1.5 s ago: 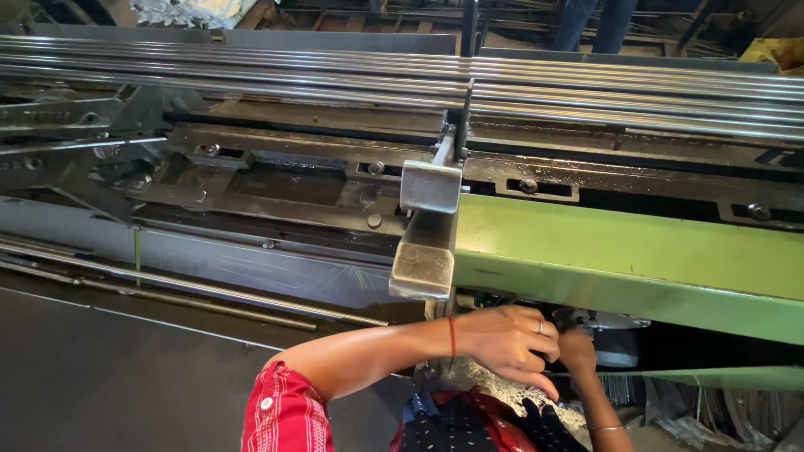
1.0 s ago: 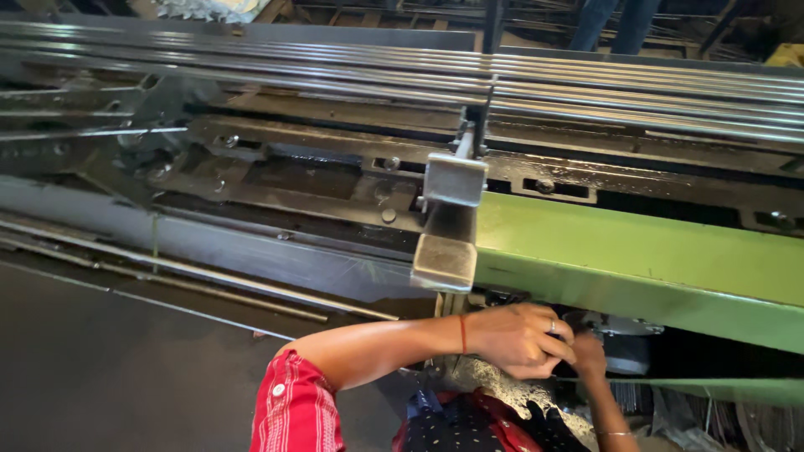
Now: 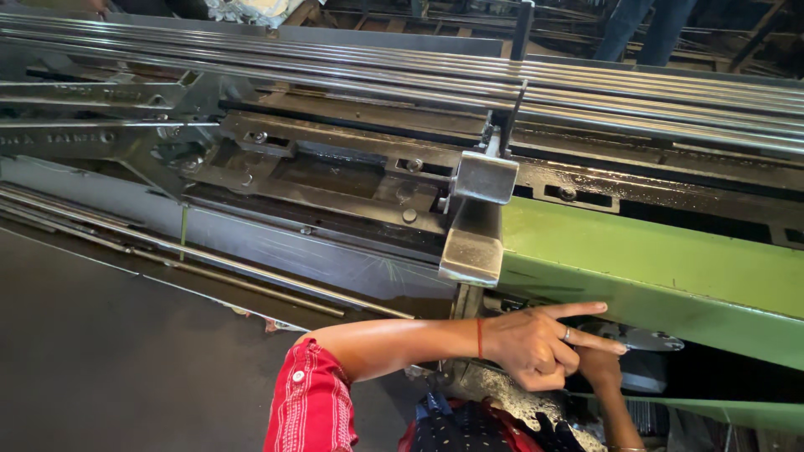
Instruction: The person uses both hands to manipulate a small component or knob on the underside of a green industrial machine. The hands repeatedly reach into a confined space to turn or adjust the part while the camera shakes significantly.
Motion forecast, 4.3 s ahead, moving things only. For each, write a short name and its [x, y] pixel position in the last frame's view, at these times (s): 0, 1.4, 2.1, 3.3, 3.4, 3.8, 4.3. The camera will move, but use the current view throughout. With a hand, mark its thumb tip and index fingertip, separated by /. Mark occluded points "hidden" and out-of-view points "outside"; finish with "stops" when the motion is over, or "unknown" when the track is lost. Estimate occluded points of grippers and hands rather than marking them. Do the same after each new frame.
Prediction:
left hand: [562, 369]/[541, 371] [561, 377]/[610, 359] [566, 380]/[593, 360] [560, 331]/[567, 325] [560, 328]/[567, 321] [559, 338]/[560, 327] [559, 340]/[554, 329]
right hand: [569, 342]/[577, 342] [563, 315]/[570, 316] [563, 317]/[571, 317] [580, 329]/[582, 334] [581, 331]/[582, 330] [574, 344]/[582, 351] [573, 346]/[581, 345]

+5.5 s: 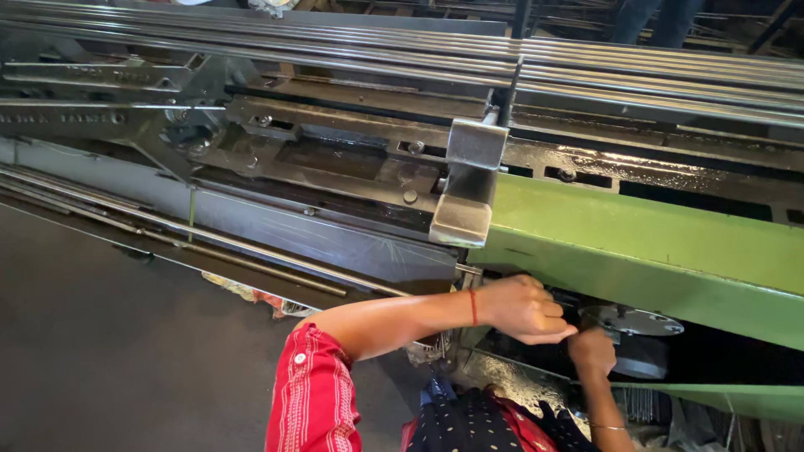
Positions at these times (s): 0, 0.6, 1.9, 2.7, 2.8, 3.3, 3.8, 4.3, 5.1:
left hand: [569, 334]/[541, 323] [568, 334]/[544, 323] [576, 333]/[539, 327] [570, 337]/[596, 320] [568, 343]/[599, 327] [570, 348]/[595, 337] [572, 338]/[564, 331] [570, 332]/[567, 326] [567, 339]/[558, 332]

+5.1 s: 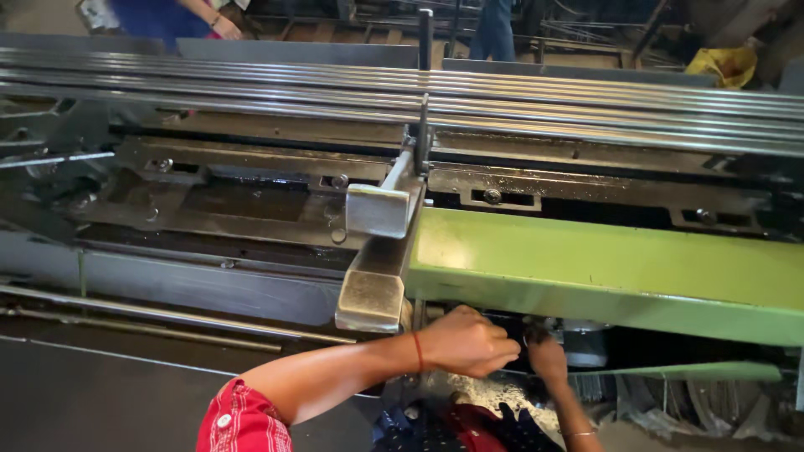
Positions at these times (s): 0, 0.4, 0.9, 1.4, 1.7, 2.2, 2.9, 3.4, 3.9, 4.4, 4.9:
left hand: [510, 359]/[501, 353] [510, 355]/[504, 349] [512, 356]/[505, 351] [517, 353]/[515, 343] [518, 355]/[513, 347] [498, 388]/[524, 380] [523, 363]/[537, 361] [528, 380]/[539, 381] [518, 377]/[554, 375] [508, 369]/[564, 364] [515, 378]/[564, 374]
right hand: [526, 325]/[531, 322] [523, 331]/[523, 332] [539, 336]/[531, 328] [534, 333]/[536, 337] [530, 338]/[536, 335] [511, 335]/[514, 344] [530, 340]/[534, 348] [504, 346]/[514, 338] [495, 340]/[508, 318] [512, 325]/[525, 306] [518, 327]/[528, 326]

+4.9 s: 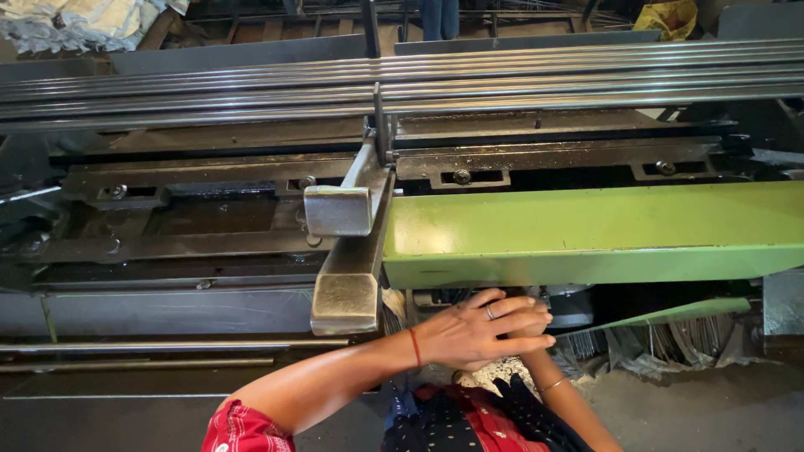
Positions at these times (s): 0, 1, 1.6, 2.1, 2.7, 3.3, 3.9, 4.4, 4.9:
small metal lever with ring handle: hidden [516, 296] [520, 294] [523, 291] [526, 289] [519, 302] [525, 307] [519, 317] [528, 298]
left hand: [506, 353]/[551, 342] [493, 364]/[495, 356] [493, 359]/[525, 344] [529, 402]/[573, 342] [482, 350]/[529, 348] [489, 356]/[532, 346] [487, 379]/[523, 348] [469, 391]/[498, 369] [481, 347]/[504, 330]
right hand: [505, 304]/[515, 302] [513, 306]/[515, 311] [513, 307]/[515, 314] [508, 306]/[511, 312] [518, 305]/[520, 312] [511, 317]/[514, 321] [525, 302]/[520, 290] [523, 322]/[519, 308] [531, 307]/[531, 294]

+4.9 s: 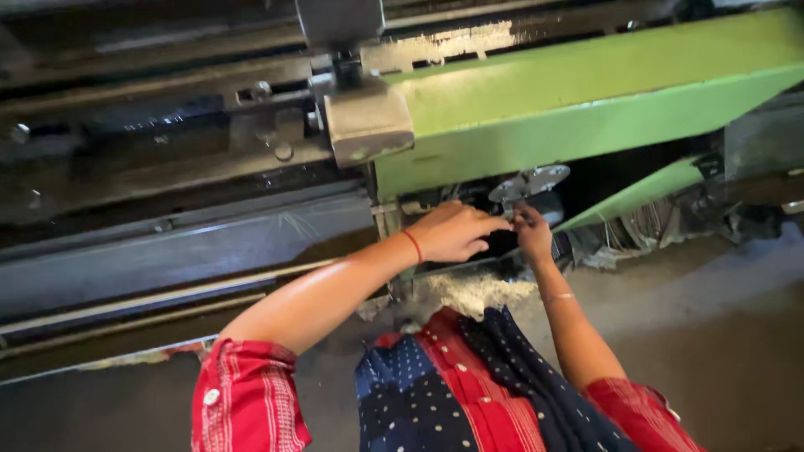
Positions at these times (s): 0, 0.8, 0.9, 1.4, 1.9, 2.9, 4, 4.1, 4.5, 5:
left hand: [484, 251]/[505, 229] [474, 248]/[484, 239] [475, 251]/[485, 242] [481, 258]/[485, 250] [494, 256]/[516, 246] [483, 247]/[494, 238] [476, 251]/[489, 241] [474, 247]/[488, 240] [473, 246]/[482, 240] [473, 242]/[484, 234]
right hand: [517, 219]/[515, 207] [506, 216]/[508, 209] [511, 219]/[513, 212] [514, 220]/[515, 208] [517, 216]/[511, 212] [519, 214]/[516, 208] [511, 217]/[508, 221] [510, 217]/[507, 222] [511, 213]/[505, 213] [517, 210]/[510, 212]

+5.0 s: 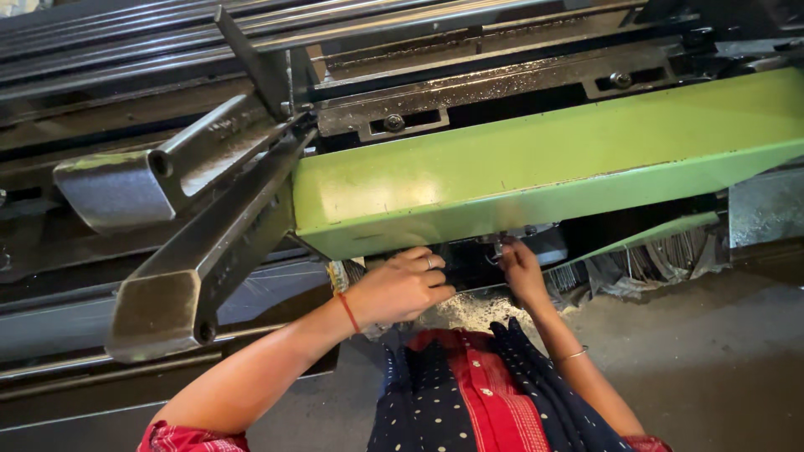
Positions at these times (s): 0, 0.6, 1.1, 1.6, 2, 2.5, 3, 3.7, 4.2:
left hand: [430, 301]/[444, 293] [430, 299]/[443, 292] [427, 303]/[440, 297] [446, 318]/[474, 304] [446, 312]/[480, 302] [434, 306]/[464, 293] [452, 321]/[492, 312] [445, 319]/[482, 313] [442, 317]/[470, 302]
right hand: [505, 247]/[499, 248] [526, 239]/[520, 228] [516, 241]/[510, 251] [490, 260]/[489, 254] [489, 265]/[489, 252] [491, 264]/[488, 254] [483, 259]/[478, 246] [479, 252]/[478, 249] [485, 258]/[486, 248]

